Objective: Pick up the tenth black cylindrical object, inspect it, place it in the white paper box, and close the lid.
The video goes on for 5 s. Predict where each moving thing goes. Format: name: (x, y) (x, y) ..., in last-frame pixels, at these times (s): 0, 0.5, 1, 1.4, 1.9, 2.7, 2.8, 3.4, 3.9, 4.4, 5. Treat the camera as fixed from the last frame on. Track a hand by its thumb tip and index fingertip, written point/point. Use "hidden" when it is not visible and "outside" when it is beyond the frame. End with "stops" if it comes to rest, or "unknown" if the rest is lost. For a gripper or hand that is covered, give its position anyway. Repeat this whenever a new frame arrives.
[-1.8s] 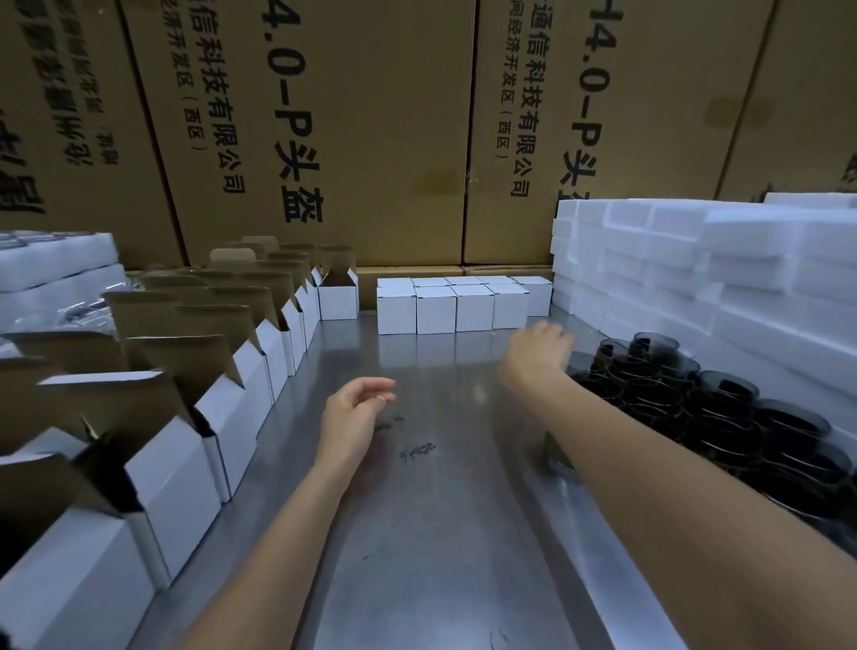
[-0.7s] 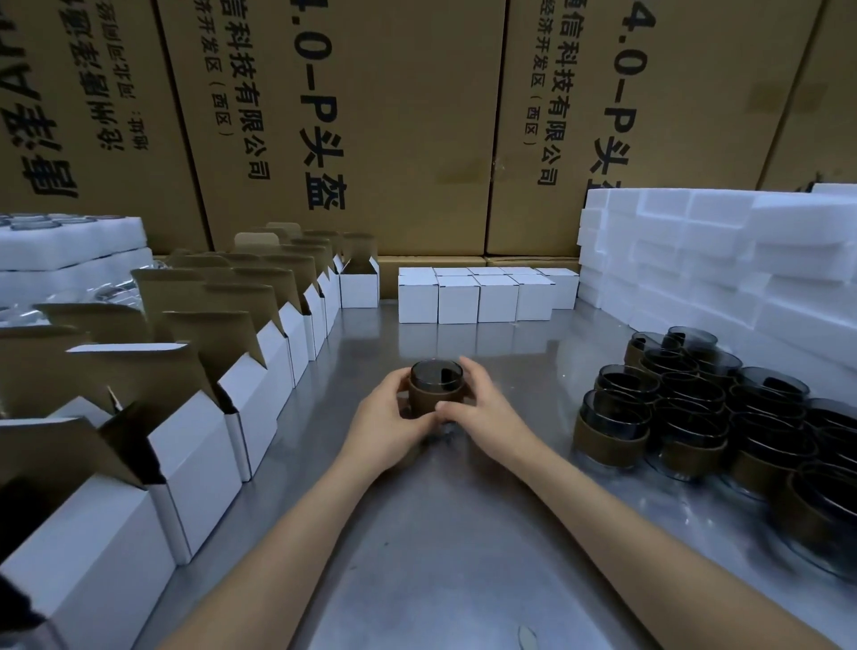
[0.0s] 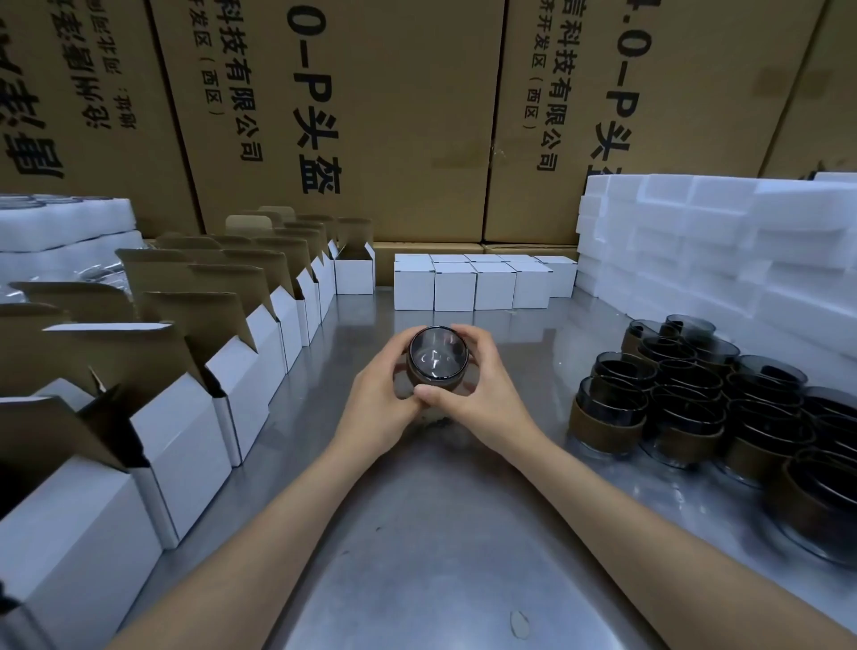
dark glass cup with brown sleeve: (438, 358) (438, 356) (429, 365) (434, 351) (440, 350) (452, 360) (451, 361) (453, 355) (450, 351) (445, 359) (441, 388)
left hand: (429, 396)/(431, 332) (424, 393)/(430, 325) (431, 348)/(418, 368) (444, 361)/(420, 342) (447, 380)/(422, 326) (460, 399)/(431, 317) (459, 393)/(437, 324) (457, 387)/(437, 326) (457, 391)/(431, 326) (435, 387)/(432, 336) (398, 399)/(433, 360)
right hand: (416, 391)/(447, 330) (420, 386)/(440, 332) (446, 342)/(431, 352) (455, 343)/(436, 338) (455, 343)/(433, 344) (435, 360)/(464, 344) (432, 365)/(464, 342) (436, 367)/(469, 335) (437, 366)/(472, 337) (448, 351)/(457, 330) (442, 382)/(443, 351)

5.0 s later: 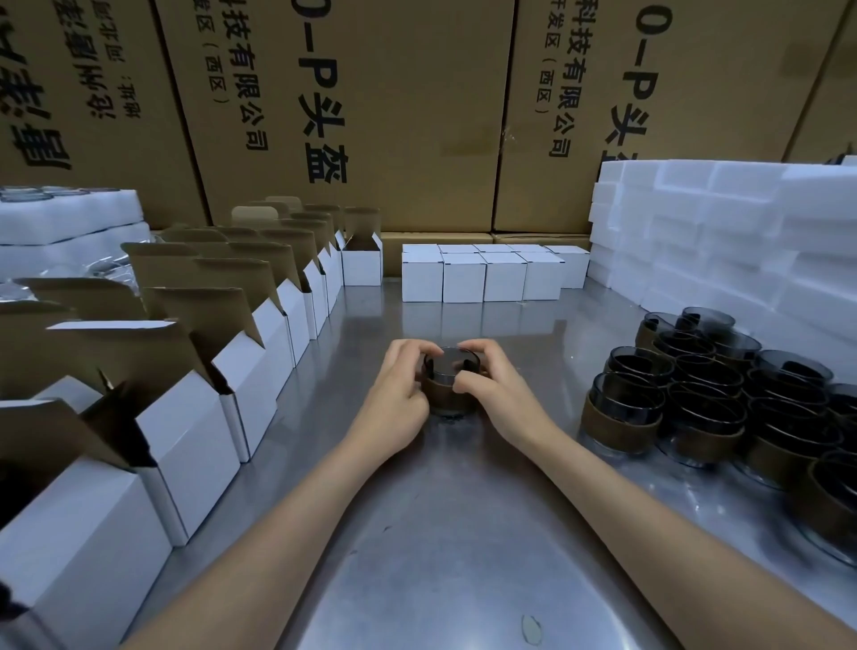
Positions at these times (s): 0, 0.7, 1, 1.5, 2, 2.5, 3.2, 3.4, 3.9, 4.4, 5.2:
dark glass cup with brown sleeve: (450, 382) (457, 419) stops
small white paper box: (362, 263) (362, 263) (362, 263) (356, 248) (419, 295) (458, 347) (462, 356) (457, 363) (454, 365) (456, 365) (450, 353)
left hand: (406, 395)/(442, 355) (384, 289)/(383, 285) (371, 287)/(375, 266) (376, 286)/(373, 259) (421, 309)/(434, 298) (437, 330)/(468, 336) (449, 319)/(441, 329) (412, 324)/(425, 358) (431, 341)/(419, 301) (424, 354)/(420, 314) (434, 335)/(402, 304)
right hand: (451, 378)/(452, 346) (481, 325)/(461, 342) (474, 335)/(457, 353) (470, 328)/(449, 349) (458, 357)/(448, 358) (495, 354)/(488, 360) (489, 318)/(491, 341) (521, 337)/(502, 364) (510, 351)/(491, 325) (501, 319)/(483, 315) (432, 422)/(472, 424)

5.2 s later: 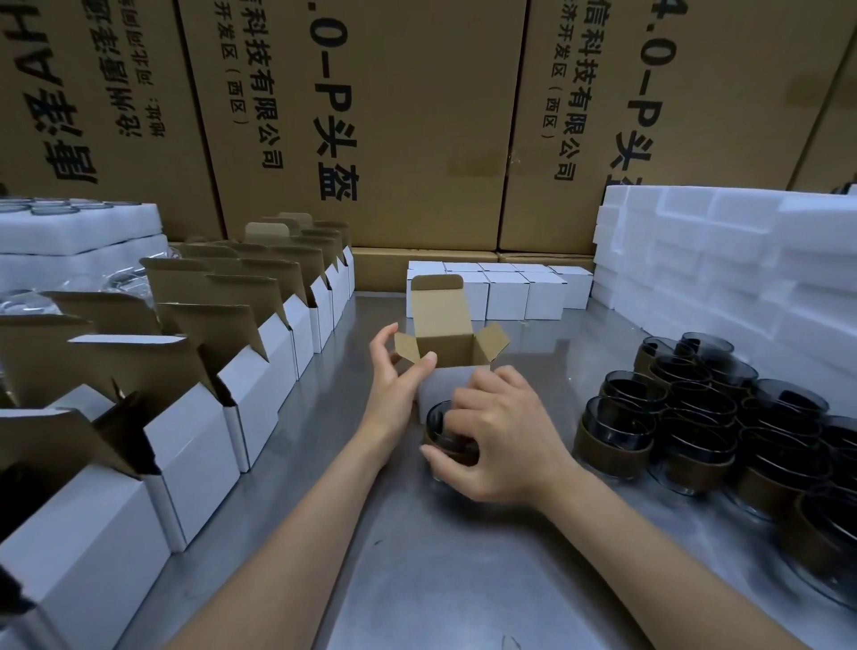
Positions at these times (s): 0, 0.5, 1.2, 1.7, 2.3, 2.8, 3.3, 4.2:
dark glass cup with brown sleeve: (449, 438) (462, 333) (466, 368) hidden hidden hidden hidden hidden
small white paper box: (449, 371) (458, 393) (464, 393) (466, 396) (467, 395) (464, 394) (465, 395) (478, 377)
left hand: (432, 353)/(402, 323) (444, 362)/(422, 327) (405, 339)/(410, 318) (446, 363)/(436, 334) (440, 359)/(451, 353) (461, 362)/(454, 340) (452, 346)/(453, 353) (414, 325)/(449, 331)
right hand: (426, 440)/(465, 442) (465, 334)/(472, 341) (542, 345)/(524, 331) (485, 366)/(500, 330) (498, 352)/(486, 352) (483, 348)/(481, 343) (481, 366)/(479, 344) (444, 360)/(473, 342)

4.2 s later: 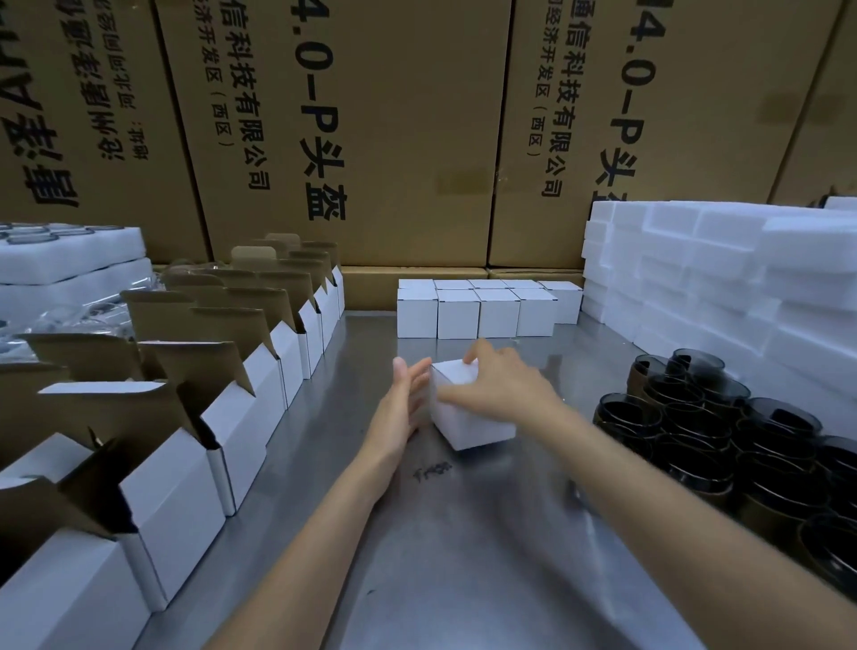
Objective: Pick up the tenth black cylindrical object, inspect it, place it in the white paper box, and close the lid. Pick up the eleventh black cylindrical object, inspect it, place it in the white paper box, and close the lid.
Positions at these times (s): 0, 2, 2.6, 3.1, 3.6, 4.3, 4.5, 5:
small white paper box: (471, 406) (571, 315) (569, 310) (574, 315) stops
dark glass cup with brown sleeve: (696, 365) hidden hidden (687, 372) (536, 359) (437, 446) (443, 443) (445, 452)
left hand: (405, 355)/(441, 358) (425, 338)/(406, 317) (418, 336)/(405, 314) (414, 366)/(421, 356) (410, 390)/(422, 378) (450, 475)/(426, 415) (445, 467)/(421, 410) (455, 485)/(439, 414)
right hand: (436, 389)/(466, 368) (572, 312)/(579, 294) (583, 311)/(583, 320) (654, 351)/(679, 353) (525, 337)/(530, 329) (449, 435)/(434, 397) (459, 463)/(477, 400) (444, 480)/(462, 430)

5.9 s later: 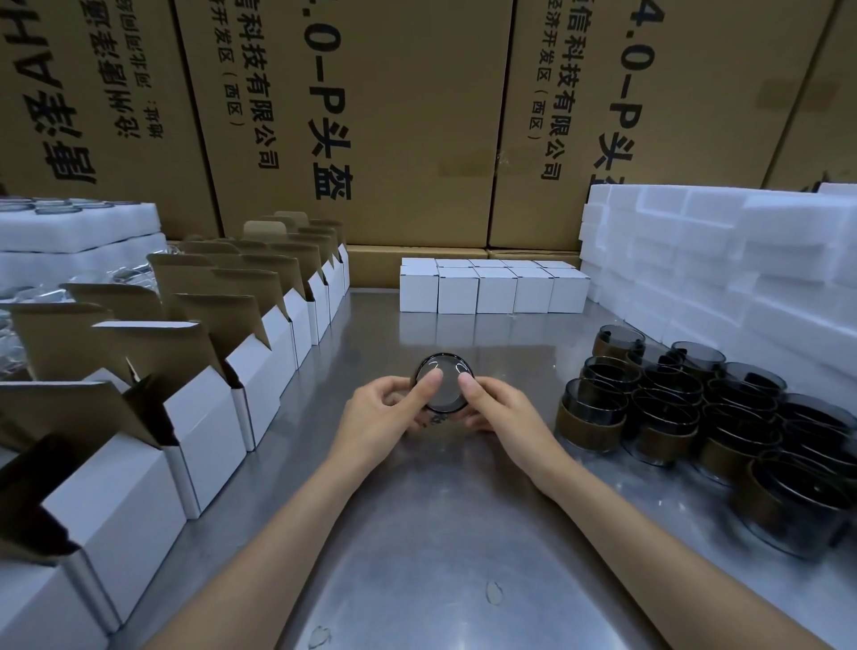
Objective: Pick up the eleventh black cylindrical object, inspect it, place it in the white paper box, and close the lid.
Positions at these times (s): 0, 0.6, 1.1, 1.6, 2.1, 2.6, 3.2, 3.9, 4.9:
dark glass cup with brown sleeve: (443, 383) (446, 376) (443, 373) (465, 386) (470, 372) (459, 362) (456, 370) (472, 390) hidden
left hand: (443, 372)/(431, 393) (446, 409)/(427, 353) (432, 403)/(433, 338) (470, 416)/(455, 348) (474, 423)/(443, 340) (471, 411)/(429, 337) (456, 405)/(436, 358) (444, 427)/(458, 355) (444, 447)/(443, 396)
right hand: (457, 374)/(445, 387) (452, 409)/(458, 356) (443, 400)/(470, 342) (443, 399)/(479, 363) (451, 383)/(481, 356) (458, 377)/(465, 369) (456, 377)/(453, 372) (446, 419)/(482, 344) (371, 440)/(376, 393)

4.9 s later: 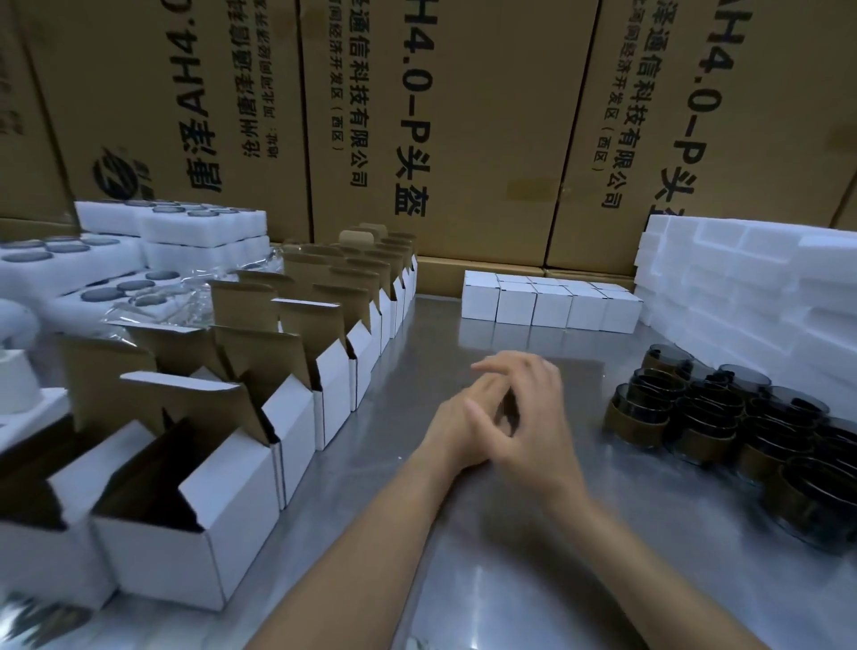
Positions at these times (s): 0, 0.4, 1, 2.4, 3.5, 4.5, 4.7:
dark glass cup with brown sleeve: hidden hidden (531, 400) (468, 369) (468, 369) (474, 321) (531, 312)
small white paper box: (185, 523) (185, 523) (486, 342) (520, 419) (526, 434) (517, 434) (515, 433)
right hand: (469, 399)/(470, 367) (160, 564)/(227, 361) (504, 357)/(541, 286) (582, 395)/(581, 367) (586, 399)/(557, 365) (583, 387)/(556, 362) (587, 381)/(556, 361)

